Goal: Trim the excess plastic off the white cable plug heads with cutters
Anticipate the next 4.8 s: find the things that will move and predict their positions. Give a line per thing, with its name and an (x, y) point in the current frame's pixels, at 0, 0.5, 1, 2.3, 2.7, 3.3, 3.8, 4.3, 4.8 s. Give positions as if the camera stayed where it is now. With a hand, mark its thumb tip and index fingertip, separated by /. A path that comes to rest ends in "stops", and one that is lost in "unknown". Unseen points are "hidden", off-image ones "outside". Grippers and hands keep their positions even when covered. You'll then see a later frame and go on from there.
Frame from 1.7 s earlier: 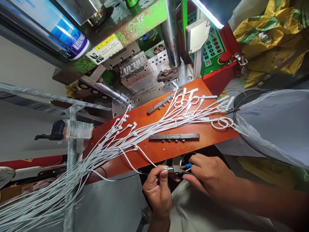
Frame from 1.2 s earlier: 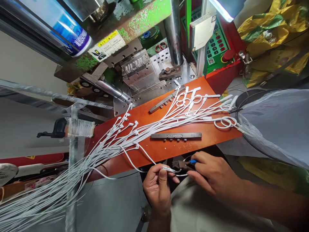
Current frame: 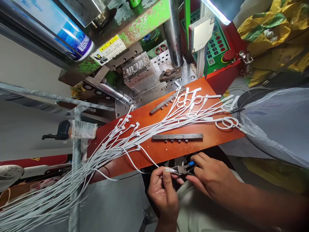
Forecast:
blue-handled cutters: (185, 169) (186, 173) (185, 169) (187, 176) (184, 175) (181, 171) (181, 173) (186, 179) (181, 173)
white cable with plug: (170, 170) (170, 168) (170, 170) (171, 174) (169, 170) (165, 178) (166, 182) (164, 186) (165, 179)
left hand: (165, 171)/(169, 173) (165, 168)/(171, 172) (167, 170)/(171, 167) (171, 174)/(175, 173) (167, 172)/(171, 170) (165, 183)/(161, 178) (166, 187)/(164, 181) (160, 189)/(164, 184) (162, 181)/(166, 178)
right hand: (189, 174)/(195, 178) (189, 177)/(196, 185) (189, 174)/(197, 178) (187, 181)/(202, 189) (184, 179)/(199, 190) (181, 176)/(191, 182) (182, 177)/(192, 179) (188, 187)/(203, 183) (182, 180)/(196, 180)

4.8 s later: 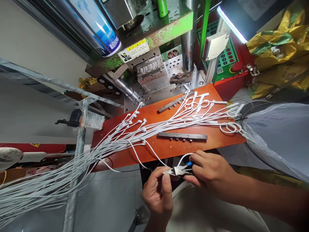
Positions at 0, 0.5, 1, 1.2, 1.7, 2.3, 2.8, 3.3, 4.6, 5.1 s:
blue-handled cutters: (183, 169) (191, 184) (186, 168) (188, 163) (185, 164) (183, 164) (184, 166) (186, 164) (196, 172) (192, 159)
white cable with plug: (169, 172) (170, 174) (166, 167) (166, 166) (167, 163) (167, 163) (167, 163) (168, 160) (174, 160) (173, 156)
left hand: (166, 173)/(169, 172) (166, 170)/(170, 185) (162, 162)/(172, 172) (163, 160)/(172, 171) (162, 160)/(170, 169) (162, 160)/(171, 169) (162, 160)/(170, 171) (165, 158)/(174, 166) (172, 152)/(174, 166) (173, 161)/(172, 174)
right hand: (185, 175)/(197, 177) (190, 177)/(208, 202) (190, 174)/(199, 178) (192, 169)/(199, 173) (185, 169)/(196, 175) (185, 167)/(194, 174) (187, 171)/(200, 182) (189, 169)/(194, 178) (191, 166)/(214, 186) (196, 164)/(208, 169)

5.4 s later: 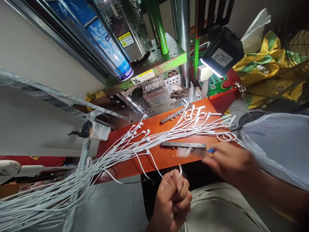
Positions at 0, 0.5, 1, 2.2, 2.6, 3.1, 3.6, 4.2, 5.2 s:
blue-handled cutters: (202, 153) (197, 163) (182, 158) (189, 161) (186, 159) (192, 158) (192, 162) (196, 151) (197, 159)
white cable with plug: (180, 171) (171, 172) (170, 173) (182, 174) (174, 172) (186, 177) (187, 170) (189, 174) (183, 173)
left hand: (170, 177)/(173, 197) (170, 173)/(176, 182) (168, 174)/(176, 182) (183, 176)/(186, 179) (176, 174)/(179, 173) (186, 179)/(192, 183) (185, 180)/(193, 189) (187, 184)/(192, 189) (183, 177)/(188, 178)
right hand: (215, 147)/(226, 155) (192, 172)/(200, 175) (181, 164)/(192, 176) (180, 170)/(188, 174) (187, 164)/(196, 178) (183, 165)/(189, 171) (182, 176)/(186, 181) (187, 165)/(190, 169) (197, 163)/(200, 181)

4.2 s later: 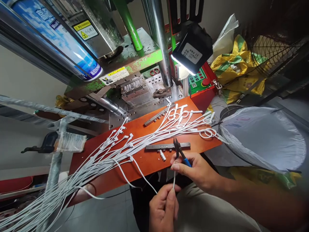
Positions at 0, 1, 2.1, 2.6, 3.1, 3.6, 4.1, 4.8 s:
blue-handled cutters: (180, 152) (181, 160) (178, 172) (175, 167) (177, 165) (177, 166) (175, 163) (178, 164)
white cable with plug: (174, 177) (169, 177) (164, 172) (162, 171) (163, 169) (163, 172) (162, 167) (162, 164)
left hand: (173, 188)/(180, 191) (168, 181)/(174, 180) (163, 178)/(167, 181) (160, 172)/(167, 180) (164, 175)/(169, 179) (164, 176)/(168, 185) (162, 171)/(163, 170) (164, 170)/(164, 167)
right hand: (170, 169)/(175, 171) (181, 165)/(185, 183) (178, 175)/(190, 178) (175, 169)/(185, 170) (177, 166)/(188, 168) (178, 167)/(189, 168) (176, 163)/(186, 164) (178, 164)/(189, 167)

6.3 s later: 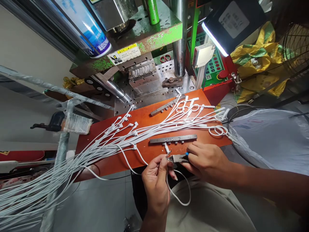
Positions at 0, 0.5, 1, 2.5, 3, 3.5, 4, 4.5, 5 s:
blue-handled cutters: (182, 158) (181, 155) (183, 156) (208, 124) (209, 120) (191, 148) (192, 161) (191, 158) (191, 158)
white cable with plug: (168, 158) (168, 157) (169, 158) (199, 125) (200, 130) (179, 162) (176, 162) (177, 161) (179, 163)
right hand: (182, 158)/(193, 163) (182, 156)/(192, 160) (185, 158)/(196, 160) (197, 129)/(193, 139) (198, 124)/(195, 135) (179, 161)/(181, 165) (194, 165)/(203, 175) (192, 160)/(203, 164) (193, 159)/(204, 162)

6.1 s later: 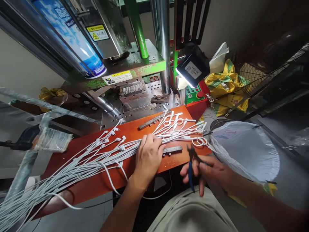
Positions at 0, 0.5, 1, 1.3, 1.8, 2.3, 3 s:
blue-handled cutters: (192, 162) (191, 172) (182, 183) (177, 189) (177, 181) (180, 166) (187, 181)
white cable with looped end: (159, 137) (167, 155) (164, 181) (152, 178) (157, 189) (165, 187) (168, 184)
left hand: (160, 144)/(162, 147) (151, 170)/(152, 175) (157, 175)/(166, 175) (159, 177)/(157, 180) (145, 181)/(161, 193) (158, 190)/(163, 193) (158, 197)/(162, 195)
right hand: (200, 165)/(196, 178) (197, 194)/(197, 199) unknown

